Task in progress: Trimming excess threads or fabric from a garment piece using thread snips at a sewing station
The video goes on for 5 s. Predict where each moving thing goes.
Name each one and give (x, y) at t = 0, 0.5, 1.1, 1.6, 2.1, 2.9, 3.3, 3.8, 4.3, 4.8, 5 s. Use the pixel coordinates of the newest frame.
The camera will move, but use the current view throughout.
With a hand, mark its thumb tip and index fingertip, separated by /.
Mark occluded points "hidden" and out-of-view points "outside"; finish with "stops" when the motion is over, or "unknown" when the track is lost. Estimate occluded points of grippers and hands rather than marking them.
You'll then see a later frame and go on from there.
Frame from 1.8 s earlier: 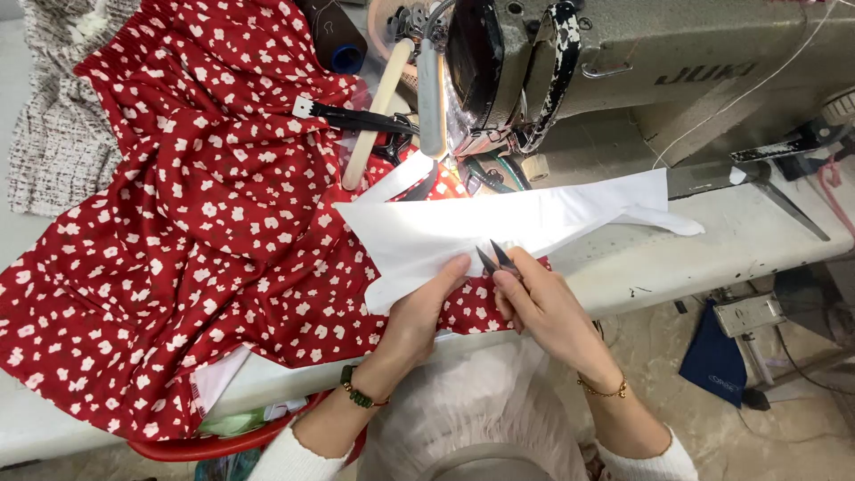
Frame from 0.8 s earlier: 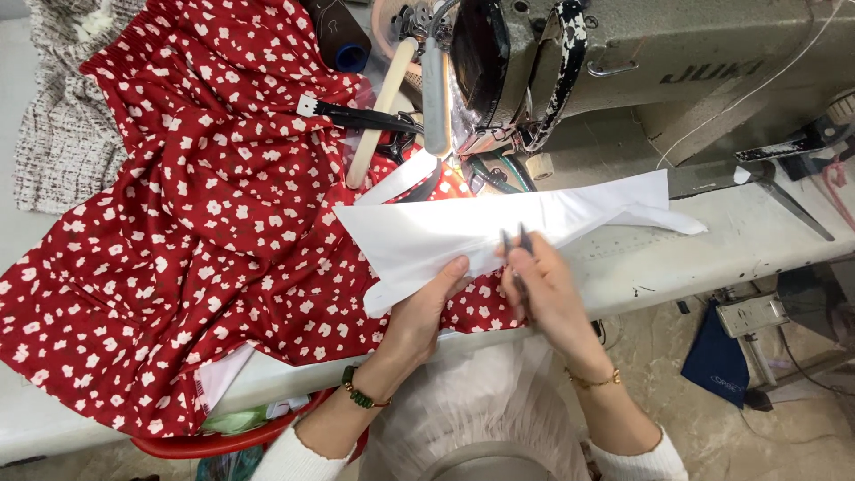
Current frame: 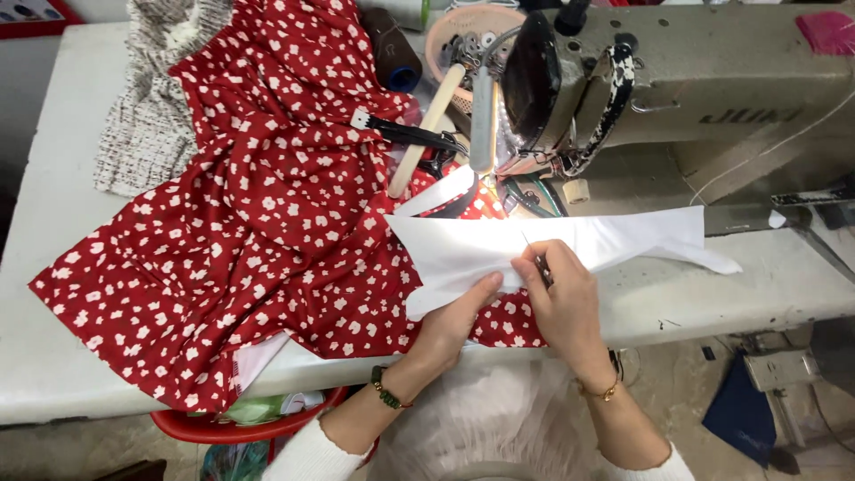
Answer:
white fabric piece: (534, 238) (530, 232) (528, 238) (504, 236) (526, 242) (536, 242) (534, 241) (526, 243) (533, 236) (539, 240) (541, 240)
metal thread snips: (541, 267) (536, 255) (548, 259) (536, 254) (578, 258) (814, 248) (807, 259) (714, 277) (703, 215) (661, 198) (625, 216)
left hand: (507, 249)/(498, 267) (503, 255)/(493, 266) (500, 269)/(495, 276) (475, 261)/(477, 255) (496, 254)/(482, 260) (471, 278)/(498, 264) (477, 271)/(490, 261) (464, 279)/(492, 263) (466, 277)/(493, 254) (461, 261)/(488, 225) (464, 259)/(489, 229)
right hand: (515, 256)/(526, 266) (536, 246)/(534, 255) (516, 256)/(523, 265) (510, 250)/(515, 257) (541, 250)/(546, 251) (798, 246)/(785, 237) (753, 246)/(776, 247) (665, 291)/(684, 252) (688, 226)/(699, 204) (635, 197)/(661, 168) (566, 266)/(557, 264)

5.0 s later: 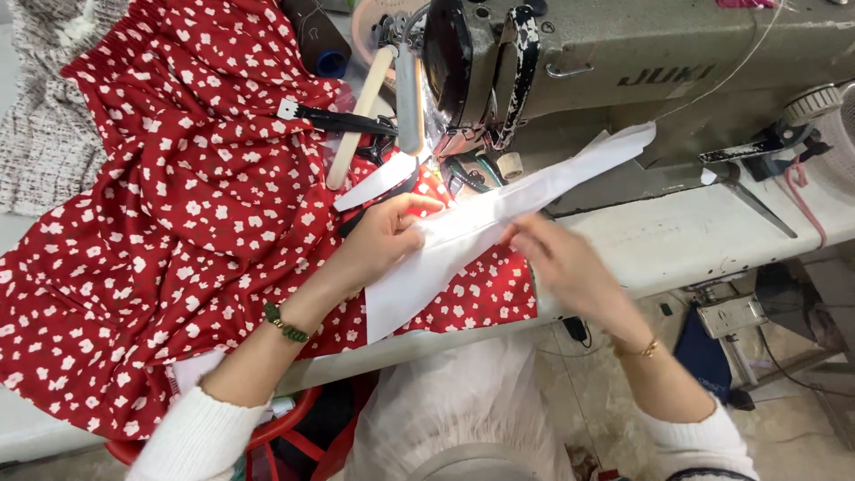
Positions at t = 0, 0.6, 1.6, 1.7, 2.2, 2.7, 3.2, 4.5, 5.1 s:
metal thread snips: (564, 186) (467, 248) (489, 234) (508, 233) (478, 232) (488, 234) (478, 229) (479, 250) (478, 236)
left hand: (413, 244)/(436, 211) (430, 243)/(438, 189) (435, 251)/(444, 198) (437, 250)/(446, 195) (437, 253)/(445, 202) (445, 256)/(449, 204) (433, 238)/(437, 239) (442, 234)/(437, 240) (445, 236)/(442, 240)
right hand: (511, 240)/(504, 240) (462, 249)/(468, 264) (483, 234)/(469, 237) (500, 223)/(483, 227) (451, 229)/(461, 239) (470, 226)/(480, 228) (452, 234)/(455, 242) (466, 247)/(479, 262) (460, 233)/(480, 249)

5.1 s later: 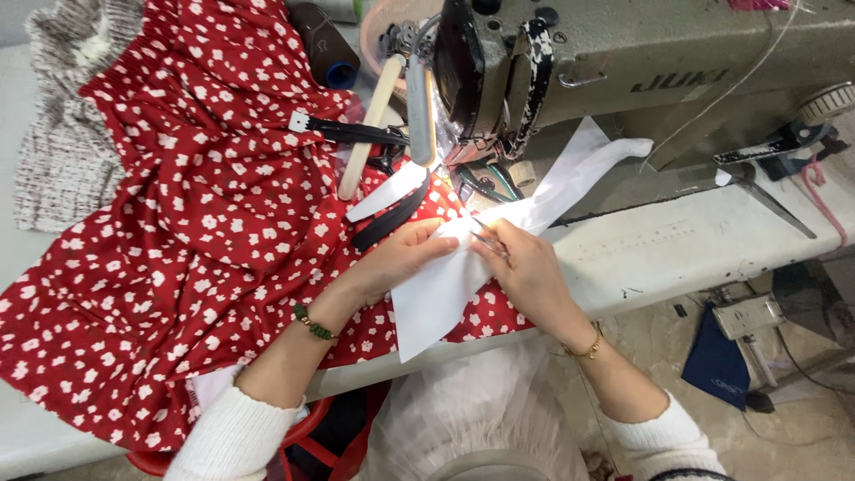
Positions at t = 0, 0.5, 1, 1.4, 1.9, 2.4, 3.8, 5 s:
metal thread snips: (492, 243) (642, 229) (521, 238) (511, 273) (509, 257) (501, 261) (507, 261) (514, 275)
left hand: (458, 244)/(455, 248) (445, 248)/(447, 235) (495, 294)/(491, 298) (468, 270)/(468, 234) (466, 234)/(468, 261) (475, 223)/(464, 238) (471, 216)/(460, 242) (476, 246)/(498, 246)
right hand: (474, 241)/(494, 256) (624, 223)/(628, 200) (497, 229)/(505, 223) (493, 249)/(490, 251) (499, 257)/(500, 273) (489, 256)/(489, 279) (497, 255)/(490, 278) (505, 255)/(491, 275)

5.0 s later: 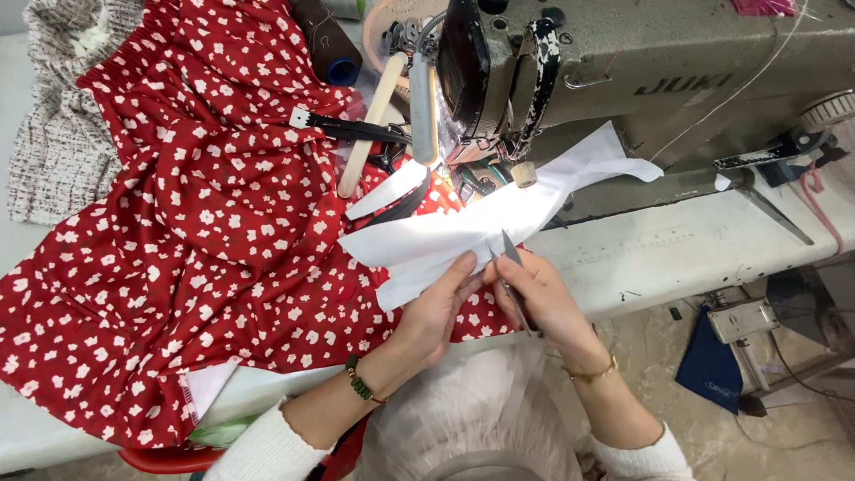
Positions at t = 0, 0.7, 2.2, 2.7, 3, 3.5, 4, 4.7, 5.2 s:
metal thread snips: (512, 278) (514, 275) (499, 258) (500, 258) (502, 258) (524, 254) (514, 256) (648, 234) (640, 233)
left hand: (475, 249)/(496, 249) (474, 254)/(490, 250) (471, 242)/(479, 240) (472, 246)/(481, 242) (473, 245)/(481, 239) (476, 256)/(482, 249) (480, 257)/(487, 253) (475, 257)/(482, 248) (489, 287)/(489, 270)
right hand: (503, 258)/(489, 278) (505, 255)/(491, 276) (488, 261)/(479, 232) (489, 263)/(479, 235) (489, 262)/(478, 235) (489, 258)/(495, 247) (488, 248)/(501, 255) (625, 220)/(632, 228) (612, 226)/(632, 217)

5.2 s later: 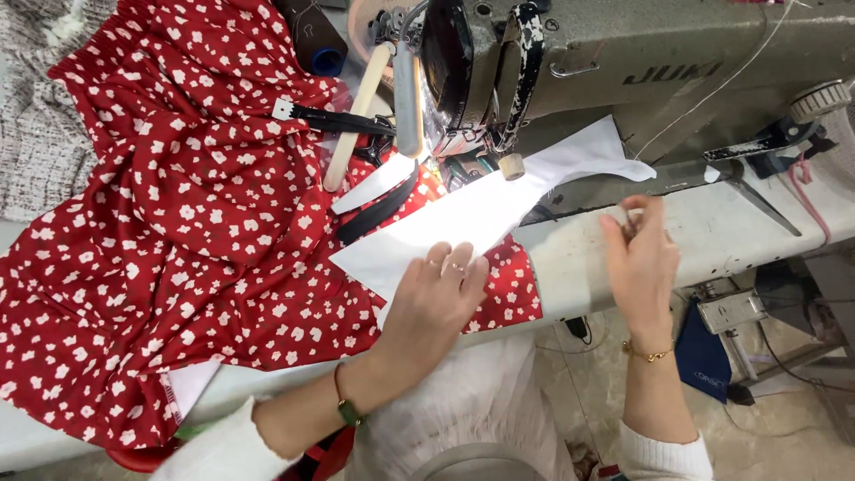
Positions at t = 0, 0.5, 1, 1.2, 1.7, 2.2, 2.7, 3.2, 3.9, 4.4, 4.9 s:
white fabric piece: (476, 214) (495, 212) (482, 219) (479, 219) (479, 219) (478, 225) (477, 223) (479, 225) (496, 234) (489, 220) (485, 225)
metal thread snips: (631, 224) (570, 243) (489, 253) (486, 252) (485, 250) (511, 238) (508, 238) (506, 248) (546, 219) (651, 198) (621, 225)
left hand: (478, 281)/(478, 263) (455, 245)/(473, 215) (450, 249)/(457, 214) (449, 249)/(459, 207) (449, 248)/(453, 197) (449, 253)/(455, 198) (450, 230)/(457, 202) (450, 232)/(452, 210) (469, 240)/(480, 203) (442, 227)/(447, 193) (451, 255)/(458, 201)
right hand: (603, 217)/(622, 208) (563, 244)/(547, 228) (492, 258)/(478, 232) (489, 257)/(476, 233) (488, 258)/(475, 234) (505, 232)/(492, 221) (480, 223)/(490, 232) (469, 236)/(479, 242) (530, 202)/(531, 217) (615, 204)/(615, 207) (599, 223)/(601, 203)

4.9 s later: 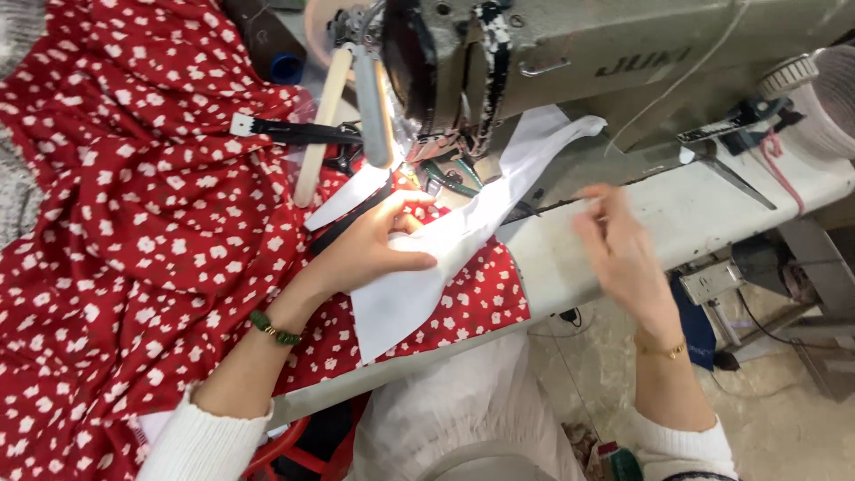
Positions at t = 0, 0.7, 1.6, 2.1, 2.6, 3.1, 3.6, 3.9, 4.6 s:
metal thread snips: (600, 219) (465, 261) (466, 253) (469, 238) (497, 228) (487, 224) (482, 225) (516, 223) (490, 248)
right hand: (578, 220)/(579, 198) (455, 260)/(470, 284) (453, 248)/(460, 273) (438, 244)/(448, 246) (477, 219)/(488, 234) (465, 226)/(474, 236) (464, 222)/(473, 230) (493, 211)/(488, 220) (470, 256)/(488, 245)

